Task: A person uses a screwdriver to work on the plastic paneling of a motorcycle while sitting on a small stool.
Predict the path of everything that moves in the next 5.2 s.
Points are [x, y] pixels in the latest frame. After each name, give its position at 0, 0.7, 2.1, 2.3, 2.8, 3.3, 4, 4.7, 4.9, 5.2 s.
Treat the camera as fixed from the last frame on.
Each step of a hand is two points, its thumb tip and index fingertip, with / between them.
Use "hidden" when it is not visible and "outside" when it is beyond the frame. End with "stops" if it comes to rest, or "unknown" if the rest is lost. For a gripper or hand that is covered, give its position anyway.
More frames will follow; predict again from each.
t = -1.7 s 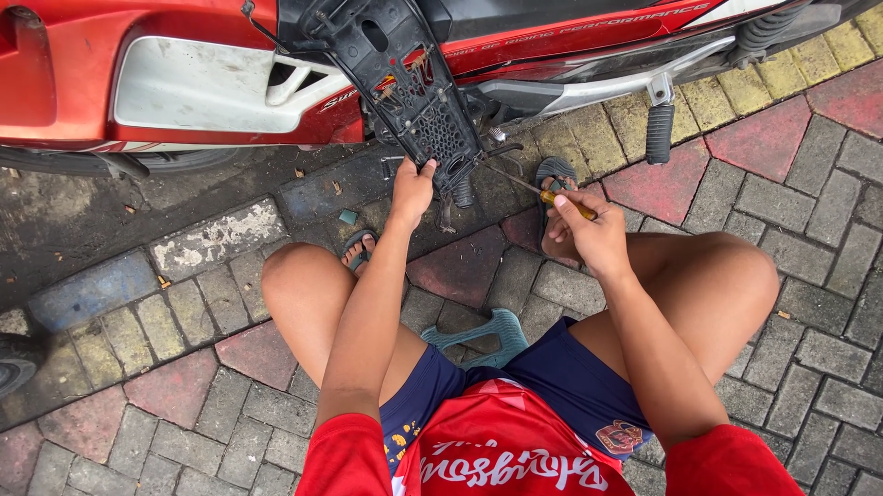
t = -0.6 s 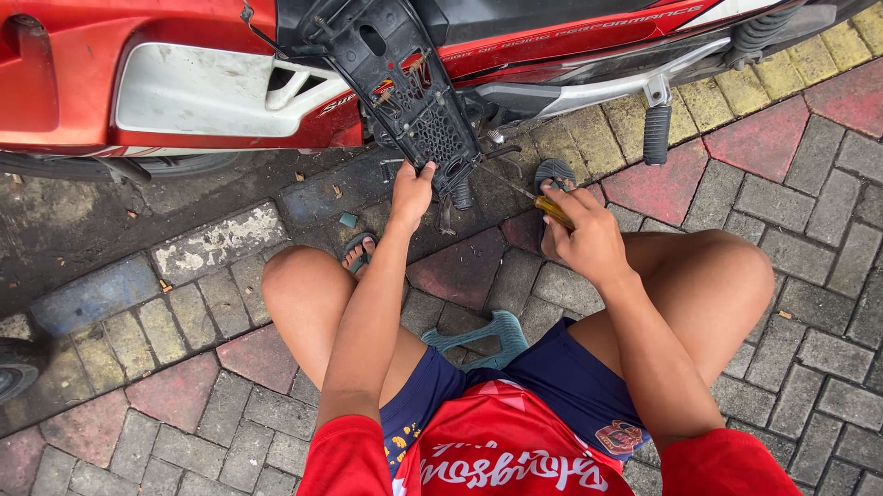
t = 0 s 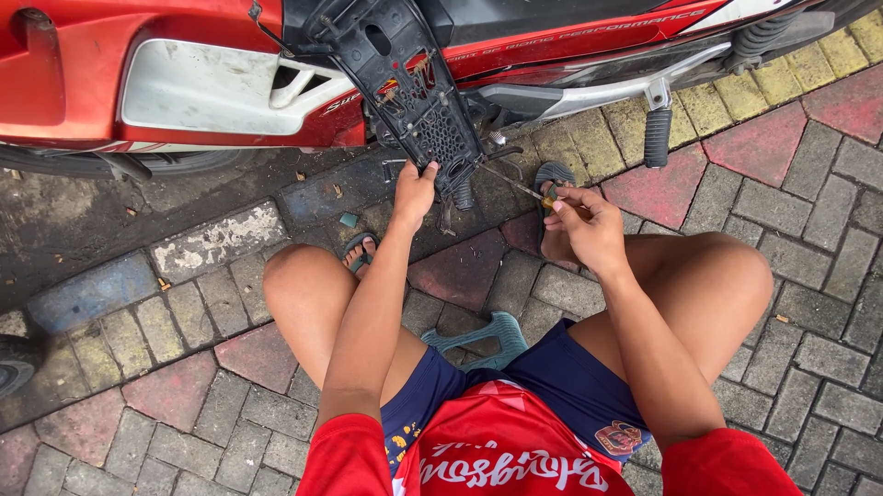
right hand: [560, 203]/[558, 190] [548, 212]/[549, 197] [544, 215]/[543, 195] [559, 196]/[553, 193] [558, 207]/[551, 199] [555, 212]/[550, 202] [576, 194]/[563, 196] [557, 207]/[560, 191] [553, 208]/[560, 189] [573, 189]/[565, 190]

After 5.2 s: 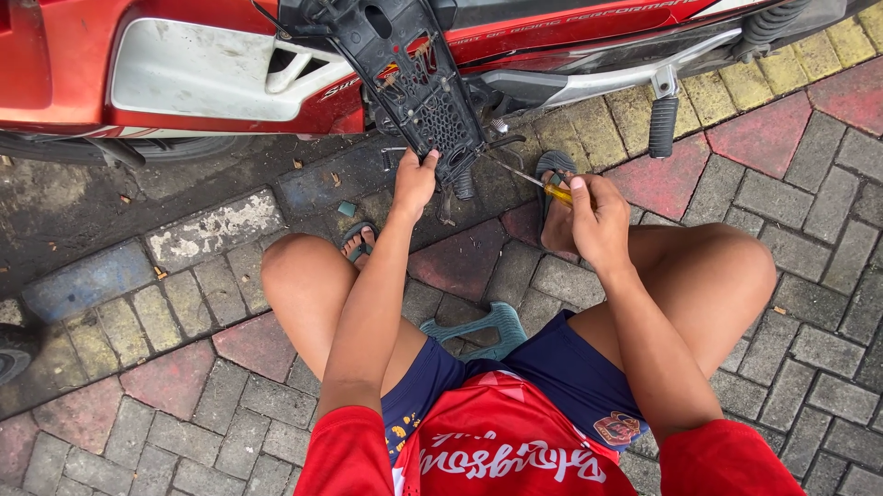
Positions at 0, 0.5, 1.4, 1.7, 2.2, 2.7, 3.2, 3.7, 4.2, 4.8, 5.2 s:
right hand: [579, 180]/[570, 181] [568, 189]/[570, 172] [574, 183]/[578, 177] [573, 185]/[578, 171] [566, 198]/[575, 175] [577, 187]/[575, 175] [569, 198]/[576, 175] [577, 191]/[573, 183] [565, 203]/[572, 179] [562, 201]/[567, 185] [557, 213]/[555, 196]

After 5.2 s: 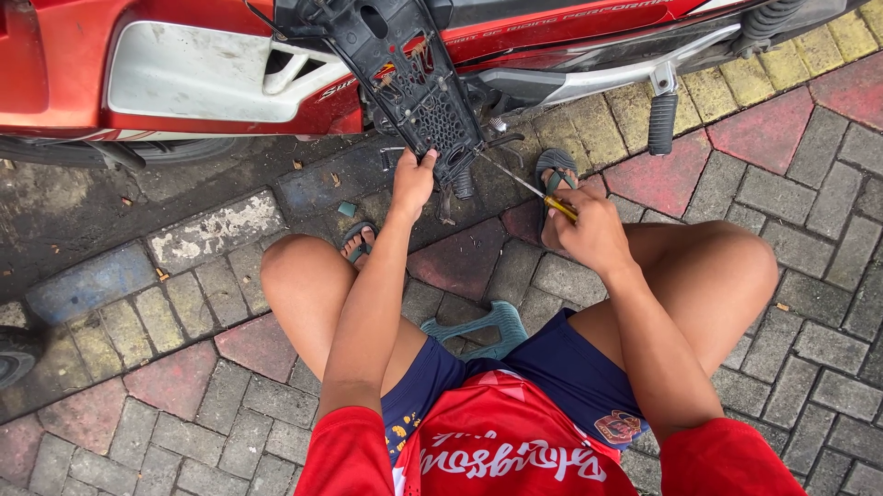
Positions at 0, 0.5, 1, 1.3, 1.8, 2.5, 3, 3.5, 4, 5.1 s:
yellow-handled screwdriver: [535, 192] [533, 189] [537, 179] [536, 156] [514, 127] [501, 120] [505, 119] [503, 117] [521, 184] [516, 239]
left hand: [433, 151]/[434, 148] [433, 150]/[434, 145] [433, 152]/[434, 147] [433, 150]/[434, 145] [438, 154]/[428, 143] [438, 155]/[431, 144] [439, 154]/[432, 146] [439, 155]/[432, 147] [439, 156]/[429, 147] [417, 165]/[402, 149]
right hand: [556, 211]/[553, 194] [555, 209]/[553, 195] [557, 205]/[556, 192] [518, 186]/[528, 203] [484, 163]/[489, 157] [477, 156]/[480, 151] [476, 154]/[484, 148] [482, 156]/[484, 150] [503, 206]/[504, 206] [502, 251]/[499, 260]

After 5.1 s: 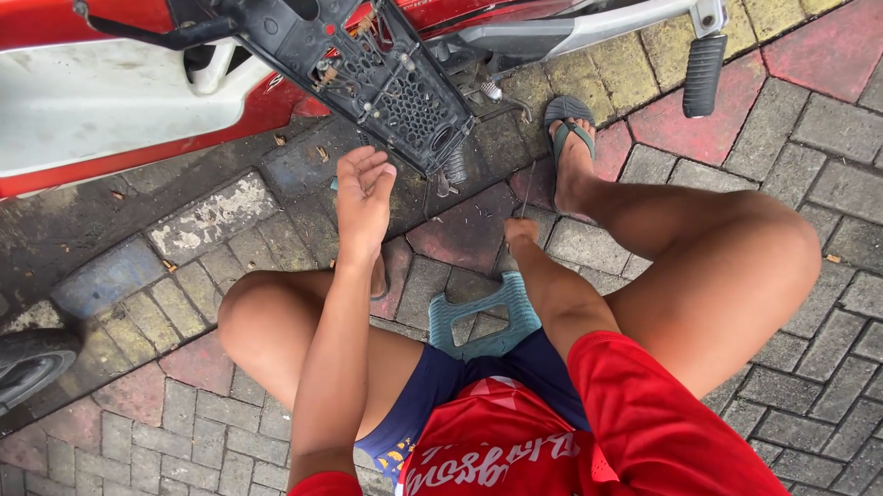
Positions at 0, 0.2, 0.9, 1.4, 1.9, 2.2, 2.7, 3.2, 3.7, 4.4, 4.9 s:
yellow-handled screwdriver: [524, 207] [521, 221] [547, 237] [536, 201] [532, 204] [534, 204] [533, 202] [540, 193] [535, 193] [536, 195] [532, 189]
left hand: [387, 170]/[368, 149] [368, 172]/[344, 151] [417, 182]/[378, 162] [425, 173]/[409, 161] [422, 171]/[412, 160] [422, 173]/[414, 164] [423, 173]/[413, 163] [424, 172]/[412, 157] stops
right hand: [509, 221]/[506, 232] [514, 219]/[510, 229] [558, 252]/[548, 227] [557, 230]/[546, 198] [553, 231]/[543, 199] [554, 232]/[545, 200] [552, 232]/[541, 202] [572, 195]/[559, 181] [555, 207]/[542, 185] [567, 191]/[543, 181] [543, 192]/[526, 186]

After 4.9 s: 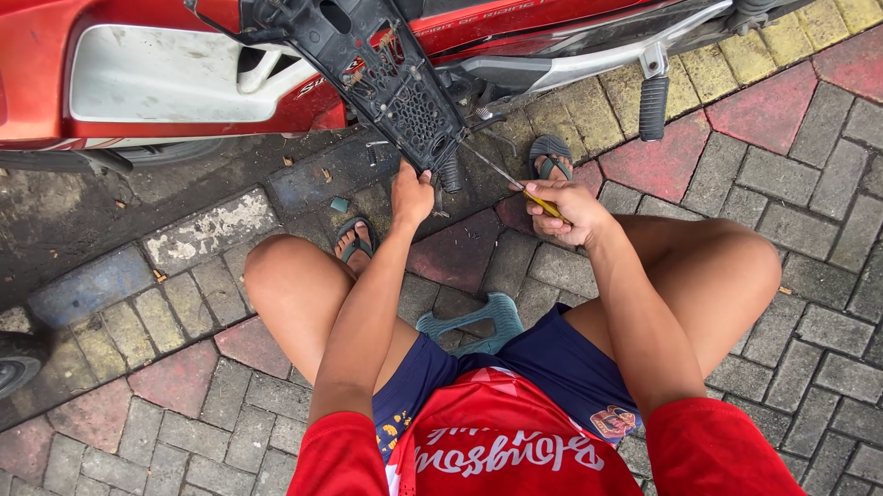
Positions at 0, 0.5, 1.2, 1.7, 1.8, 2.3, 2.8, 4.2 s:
right hand: [528, 186]/[514, 184] [525, 192]/[518, 182] [525, 202]/[519, 182] [544, 182]/[533, 174] [543, 185]/[531, 175] [535, 195]/[531, 182] [521, 201]/[517, 179] [524, 194]/[525, 182]

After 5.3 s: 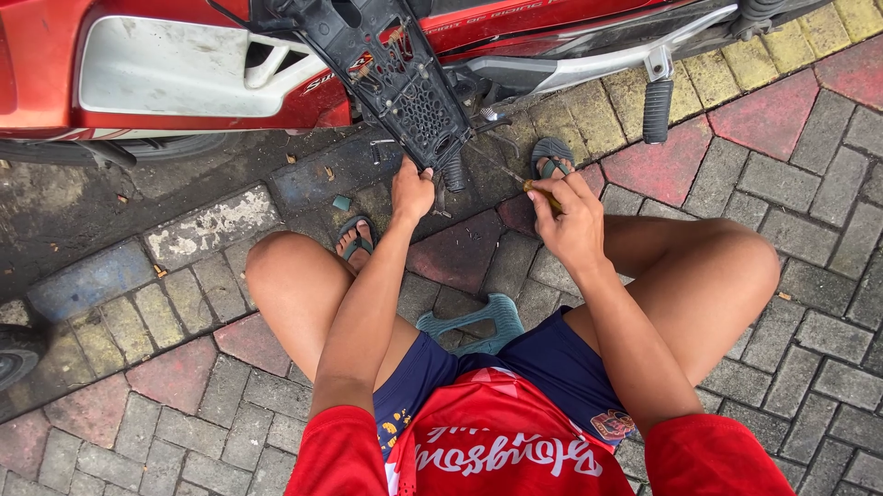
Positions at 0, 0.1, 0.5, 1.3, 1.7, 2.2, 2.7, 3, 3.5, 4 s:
right hand: [530, 190]/[530, 183] [531, 192]/[533, 184] [542, 191]/[549, 183] [545, 200]/[544, 181] [540, 209]/[539, 195] [564, 191]/[556, 182] [544, 208]/[542, 195] [551, 201]/[556, 188] [553, 196]/[553, 184] [547, 200]/[554, 187]

